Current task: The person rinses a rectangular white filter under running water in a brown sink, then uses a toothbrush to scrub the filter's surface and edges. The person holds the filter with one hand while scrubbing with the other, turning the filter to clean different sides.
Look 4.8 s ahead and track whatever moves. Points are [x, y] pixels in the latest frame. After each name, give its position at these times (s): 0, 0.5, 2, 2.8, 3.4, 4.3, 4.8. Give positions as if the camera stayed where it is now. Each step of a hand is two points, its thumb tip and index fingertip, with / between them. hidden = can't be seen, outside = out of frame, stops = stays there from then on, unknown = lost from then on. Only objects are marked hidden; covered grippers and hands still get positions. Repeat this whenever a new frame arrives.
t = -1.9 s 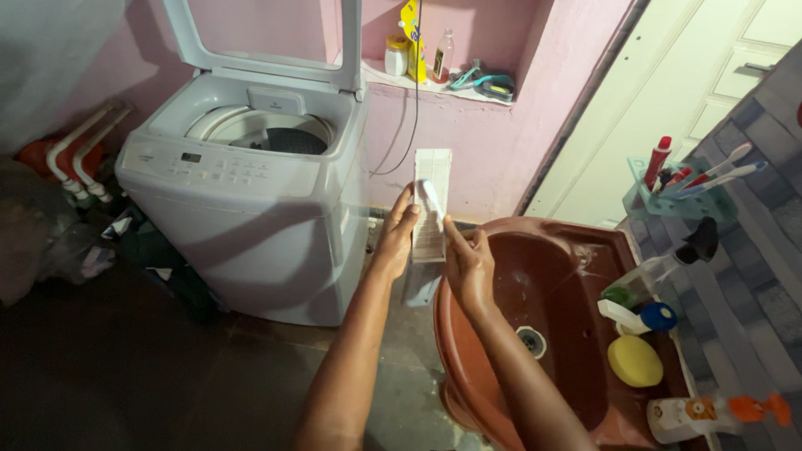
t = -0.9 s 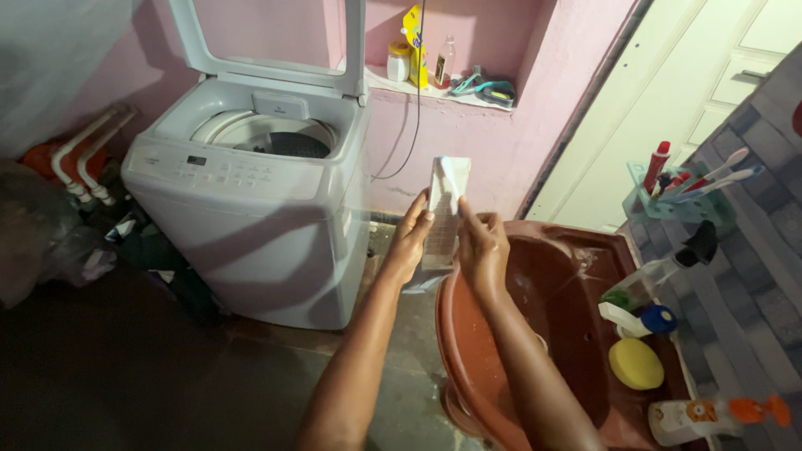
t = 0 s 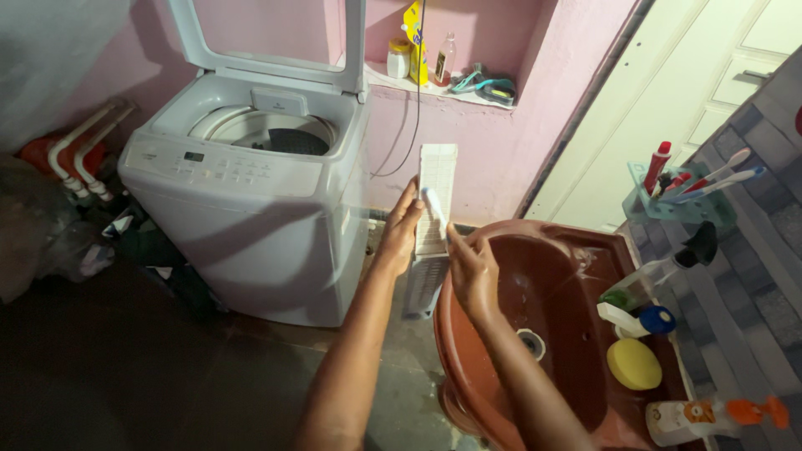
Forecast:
rectangular white lint filter: [431, 225] [436, 216] [436, 209] [428, 214] [425, 210] [428, 221] [418, 218]
white and blue toothbrush: [442, 223] [442, 213] [437, 234] [446, 222] [446, 222] [459, 213] [444, 238]
left hand: [422, 202]/[420, 177] [423, 203]/[425, 179] [422, 198]/[428, 186] [414, 195]/[420, 187] [411, 196]/[416, 187] [416, 203]/[421, 192] [405, 198]/[409, 187]
right hand: [453, 249]/[450, 225] [453, 242]/[451, 218] [447, 260]/[442, 239] [459, 254]/[454, 225] [456, 252]/[456, 226] [465, 239]/[463, 216] [454, 265]/[451, 241]

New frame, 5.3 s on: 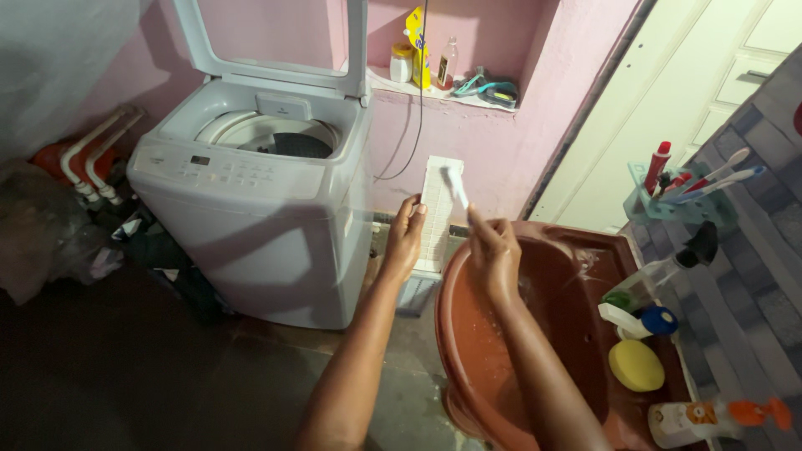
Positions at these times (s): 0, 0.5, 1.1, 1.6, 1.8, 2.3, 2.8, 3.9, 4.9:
rectangular white lint filter: [435, 231] [418, 220] [421, 215] [421, 214] [417, 211] [422, 213] [416, 209] [405, 229] [396, 216]
white and blue toothbrush: [465, 202] [446, 252] [447, 254] [448, 246] [450, 250] [456, 252] [464, 251] [432, 258] [444, 242]
left hand: [422, 207]/[428, 197] [406, 198]/[409, 188] [417, 212]/[407, 180] [413, 201]/[419, 202] [409, 195]/[418, 198] [415, 194]/[421, 198] [405, 191]/[418, 197] [389, 201]/[408, 210] [379, 195]/[396, 194]
right hand: [472, 232]/[470, 209] [454, 278]/[449, 253] [457, 280]/[452, 255] [466, 275]/[455, 247] [473, 279]/[458, 252] [486, 277]/[465, 253] [492, 270]/[470, 249] [455, 274]/[438, 257] [438, 264]/[444, 228]

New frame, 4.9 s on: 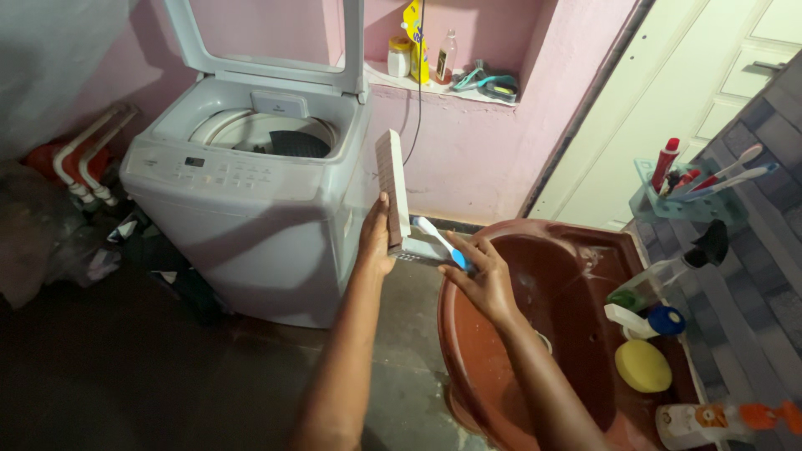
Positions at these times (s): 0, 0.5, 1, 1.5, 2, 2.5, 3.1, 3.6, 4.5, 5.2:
rectangular white lint filter: [400, 219] [439, 240] [432, 231] [425, 223] [421, 220] [426, 224] [399, 210] [434, 228] [434, 229] [419, 220]
white and blue toothbrush: [449, 247] [451, 244] [451, 247] [455, 246] [453, 254] [466, 227] [429, 273] [469, 203] [465, 207] [438, 253]
left hand: [382, 198]/[399, 196] [412, 226]/[432, 226] [417, 229]/[428, 239] [414, 223]/[429, 222] [405, 224]/[419, 212] [409, 224]/[422, 212] [390, 207]/[393, 200] [427, 224]/[428, 209] [425, 226]/[427, 210] [402, 226]/[430, 230]
right hand: [443, 269]/[449, 232] [453, 256]/[448, 234] [453, 261]/[451, 235] [467, 252]/[465, 244] [472, 258]/[466, 259] [477, 238]/[476, 232] [444, 290]/[438, 270] [478, 227]/[469, 209] [478, 228]/[469, 217] [443, 274]/[442, 250]

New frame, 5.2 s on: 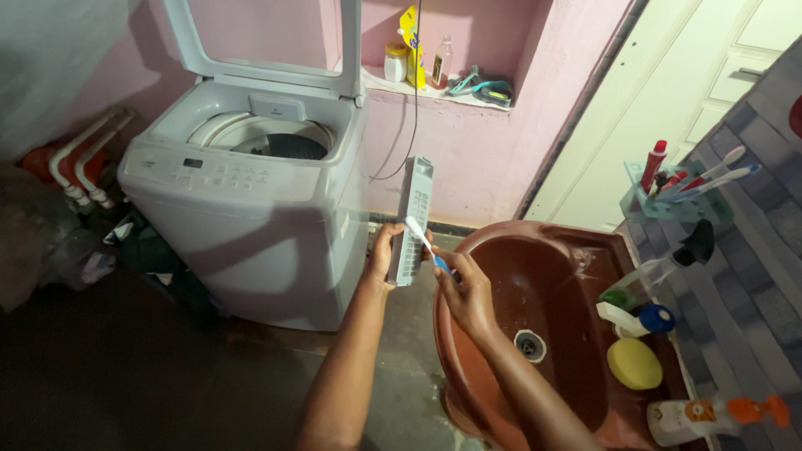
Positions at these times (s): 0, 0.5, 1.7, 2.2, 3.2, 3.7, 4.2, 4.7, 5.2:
rectangular white lint filter: [414, 219] [427, 230] [415, 228] [425, 227] [424, 219] [417, 215] [423, 223] stops
white and blue toothbrush: [432, 251] [443, 228] [447, 246] [450, 229] [447, 221] [435, 264] [462, 226] [454, 221] [449, 223]
left hand: [397, 225]/[424, 229] [412, 224]/[445, 240] [396, 214]/[431, 230] [404, 211]/[439, 225] [404, 206]/[435, 214] [393, 204]/[427, 209] [404, 208]/[435, 217] stops
right hand: [437, 271]/[436, 247] [449, 246]/[448, 225] [453, 262]/[449, 242] [456, 245]/[452, 226] [456, 239]/[453, 219] [443, 283]/[439, 264] [472, 244]/[464, 224] [472, 243]/[463, 222] [465, 246]/[456, 226]

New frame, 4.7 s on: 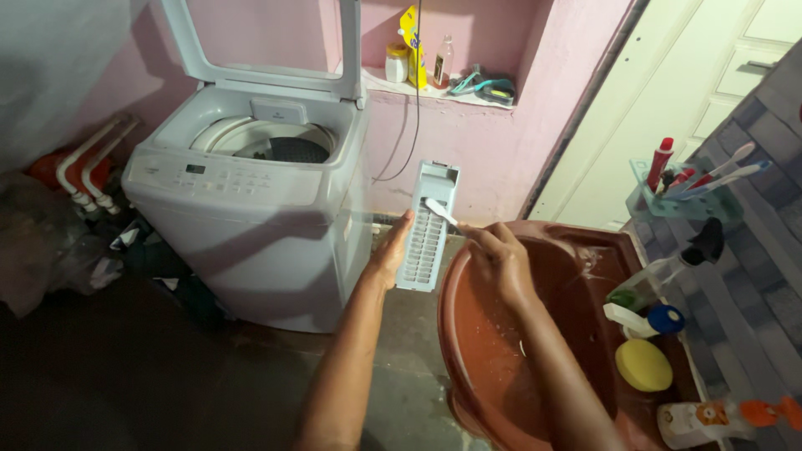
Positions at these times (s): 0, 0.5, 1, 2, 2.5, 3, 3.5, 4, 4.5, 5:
rectangular white lint filter: [427, 225] [429, 228] [421, 223] [421, 225] [412, 216] [408, 213] [404, 199] stops
white and blue toothbrush: [456, 223] [452, 225] [462, 227] [440, 235] [442, 229] [438, 231] [416, 230] [419, 227] [428, 229] [420, 234]
left hand: [408, 211]/[435, 219] [409, 213]/[437, 220] [401, 209]/[434, 221] [401, 211]/[428, 219] [390, 207]/[417, 209] [385, 207]/[412, 206] [381, 200]/[406, 189] stops
right hand: [475, 245]/[466, 224] [468, 248]/[459, 228] [476, 248]/[466, 226] [460, 258]/[448, 237] [455, 251]/[446, 231] [455, 252]/[446, 231] [429, 254]/[422, 234] [426, 249]/[425, 229] [431, 253]/[434, 232] [422, 257]/[423, 236]

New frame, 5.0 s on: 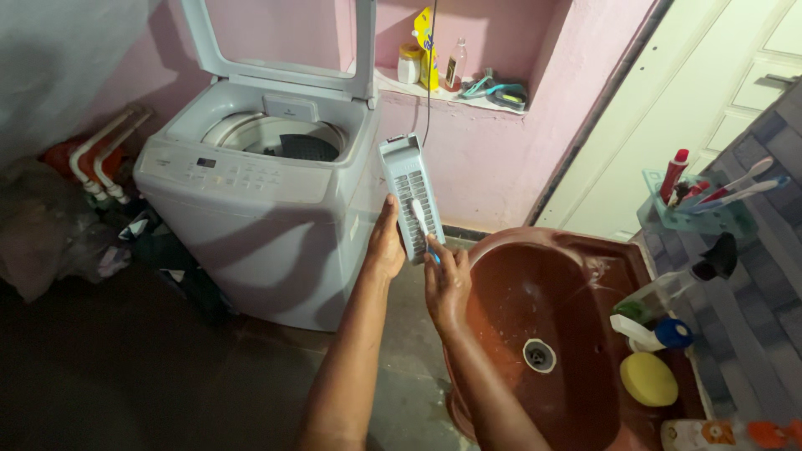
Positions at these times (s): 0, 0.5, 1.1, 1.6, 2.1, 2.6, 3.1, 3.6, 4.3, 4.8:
rectangular white lint filter: [412, 199] [408, 197] [410, 198] [404, 195] [405, 197] [402, 195] [400, 195] [397, 192] [395, 200] [395, 208]
white and blue toothbrush: [427, 236] [435, 239] [428, 244] [433, 245] [418, 257] [439, 247] [431, 254] [423, 264] [448, 258] [422, 270]
left hand: [387, 198]/[414, 188] [385, 196]/[412, 188] [385, 198]/[407, 188] [380, 192]/[408, 185] [380, 196]/[404, 186] [376, 194]/[399, 186] [375, 192]/[400, 183] [370, 191]/[397, 180] [374, 194]/[393, 195] [379, 198]/[390, 192]
right hand: [428, 259]/[430, 238] [433, 260]/[436, 239] [432, 266]/[433, 244] [437, 269]/[436, 250] [430, 277]/[427, 258] [443, 274]/[443, 254] [440, 277]/[442, 265] [439, 280]/[439, 270] [454, 276]/[454, 257] [433, 290]/[430, 271]

